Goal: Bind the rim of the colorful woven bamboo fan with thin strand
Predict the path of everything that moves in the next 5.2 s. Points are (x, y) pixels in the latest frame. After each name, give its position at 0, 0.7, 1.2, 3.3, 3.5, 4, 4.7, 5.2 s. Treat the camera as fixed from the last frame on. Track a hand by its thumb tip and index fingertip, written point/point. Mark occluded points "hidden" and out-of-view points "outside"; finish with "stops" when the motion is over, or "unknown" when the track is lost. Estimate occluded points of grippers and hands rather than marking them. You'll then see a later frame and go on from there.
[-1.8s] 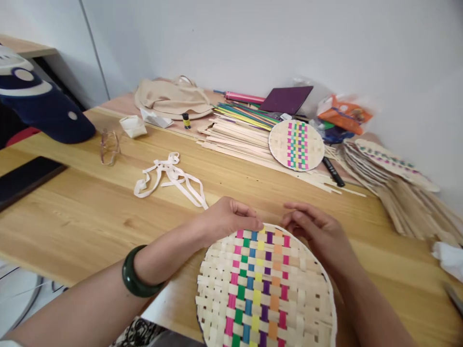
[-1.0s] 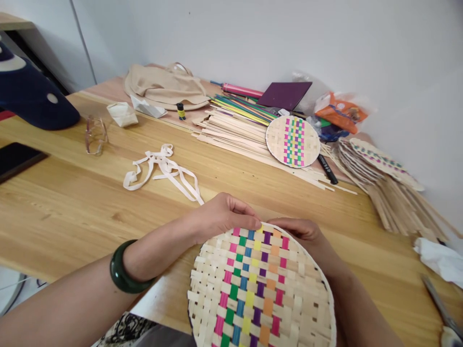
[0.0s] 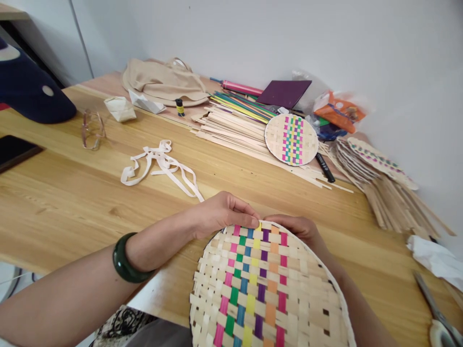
round woven bamboo fan with colorful stripes: (268, 291) (263, 291) (260, 287) (242, 272) (244, 277) (245, 279) (243, 281) (240, 288)
left hand: (263, 226)/(262, 226) (259, 226)/(259, 226) (260, 215)/(258, 218) (248, 206)/(245, 209) (252, 210)/(249, 213) (254, 214)/(252, 216) (256, 215)/(254, 218) (255, 221)/(253, 226)
right hand: (267, 240)/(261, 227) (266, 242)/(255, 226) (264, 232)/(264, 222) (346, 206)/(346, 200) (287, 220)/(281, 216) (280, 222)/(272, 222) (274, 222)/(267, 223) (269, 225)/(264, 229)

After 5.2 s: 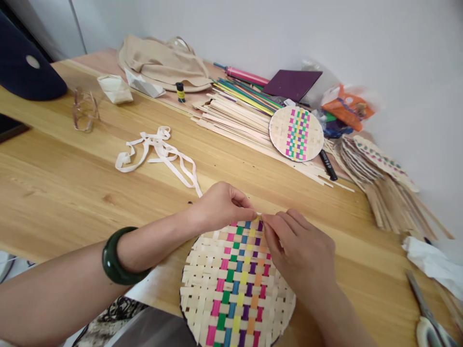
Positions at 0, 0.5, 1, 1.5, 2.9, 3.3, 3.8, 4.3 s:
round woven bamboo fan with colorful stripes: (238, 281) (241, 283) (251, 290) (249, 298) (255, 289) (244, 285) (241, 290) (244, 282)
left hand: (256, 216)/(254, 221) (258, 215)/(256, 219) (271, 230)/(269, 231) (272, 242)/(269, 244) (260, 198)/(255, 202) (261, 217)/(257, 216) (263, 224)/(259, 227) (266, 206)/(260, 223)
right hand: (271, 221)/(265, 224) (268, 220)/(266, 226) (273, 221)/(266, 231) (271, 233)/(271, 236) (385, 216)/(393, 220) (325, 194)/(325, 195) (260, 228)/(263, 233) (263, 226)/(269, 232)

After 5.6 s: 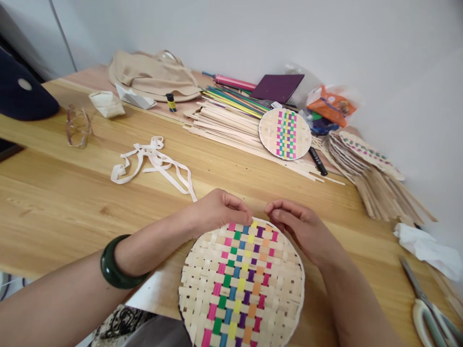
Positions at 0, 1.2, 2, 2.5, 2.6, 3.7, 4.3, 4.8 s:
round woven bamboo fan with colorful stripes: (242, 284) (252, 286) (266, 290) (255, 291) (252, 289) (243, 283) (241, 266) (241, 270)
left hand: (255, 221)/(253, 224) (262, 221)/(257, 222) (263, 224)/(259, 223) (260, 225)/(256, 225) (260, 222)/(254, 222) (255, 221)/(252, 223) (241, 204)/(239, 205) (248, 208)/(245, 208)
right hand: (268, 212)/(266, 216) (267, 226)/(255, 222) (264, 229)/(255, 227) (259, 226)/(253, 231) (259, 228)/(255, 227) (267, 224)/(260, 225) unknown

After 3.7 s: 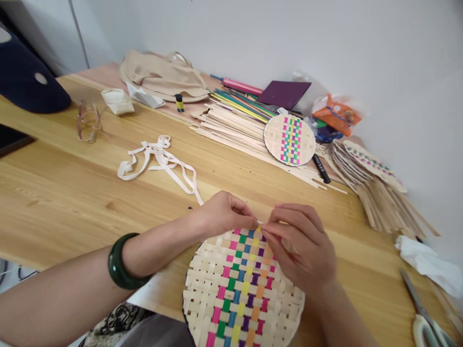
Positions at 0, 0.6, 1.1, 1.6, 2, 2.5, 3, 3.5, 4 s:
round woven bamboo fan with colorful stripes: (244, 286) (241, 270) (242, 273) (242, 274) (243, 275) (242, 276) (238, 279) (242, 278) (242, 275)
left hand: (258, 225)/(254, 226) (244, 206)/(242, 207) (251, 211)/(248, 212) (253, 210)/(250, 216) (254, 212)/(253, 219) (254, 213)/(254, 220) (252, 217)/(251, 225) (251, 213)/(249, 221) (252, 212)/(250, 219)

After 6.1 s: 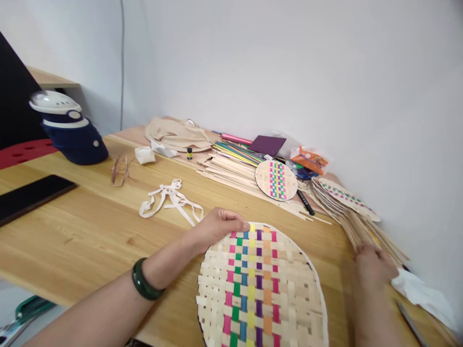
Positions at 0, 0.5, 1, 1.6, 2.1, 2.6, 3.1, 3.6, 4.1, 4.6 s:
round woven bamboo fan with colorful stripes: (260, 289) (248, 307) (252, 305) stops
left hand: (253, 229)/(248, 234) (256, 247)/(254, 253) (261, 240)/(261, 252) (255, 240)/(257, 241) (258, 240)/(259, 249) (259, 240)/(250, 254) (259, 246)/(251, 251) (256, 236)/(256, 249) (258, 241)/(248, 254) (255, 251)/(252, 253)
right hand: (356, 235)/(365, 242) (279, 234)/(278, 235) (261, 255)/(266, 263) (261, 254)/(265, 263) (260, 254)/(266, 264) stops

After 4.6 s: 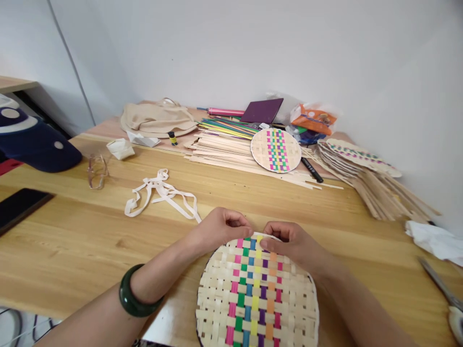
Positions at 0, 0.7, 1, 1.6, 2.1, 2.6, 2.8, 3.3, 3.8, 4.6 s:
round woven bamboo fan with colorful stripes: (257, 294) (256, 290) (255, 293) (256, 292) (256, 290) (253, 292) (254, 293) (253, 289) (251, 297) (251, 280)
left hand: (255, 234)/(253, 237) (258, 225)/(250, 241) (258, 226)/(245, 240) (255, 235)/(254, 238) (256, 231)/(257, 234) (258, 230)/(256, 236) (258, 233)/(256, 237) (256, 229)/(260, 233) (258, 234)/(255, 238) (254, 235)/(253, 238)

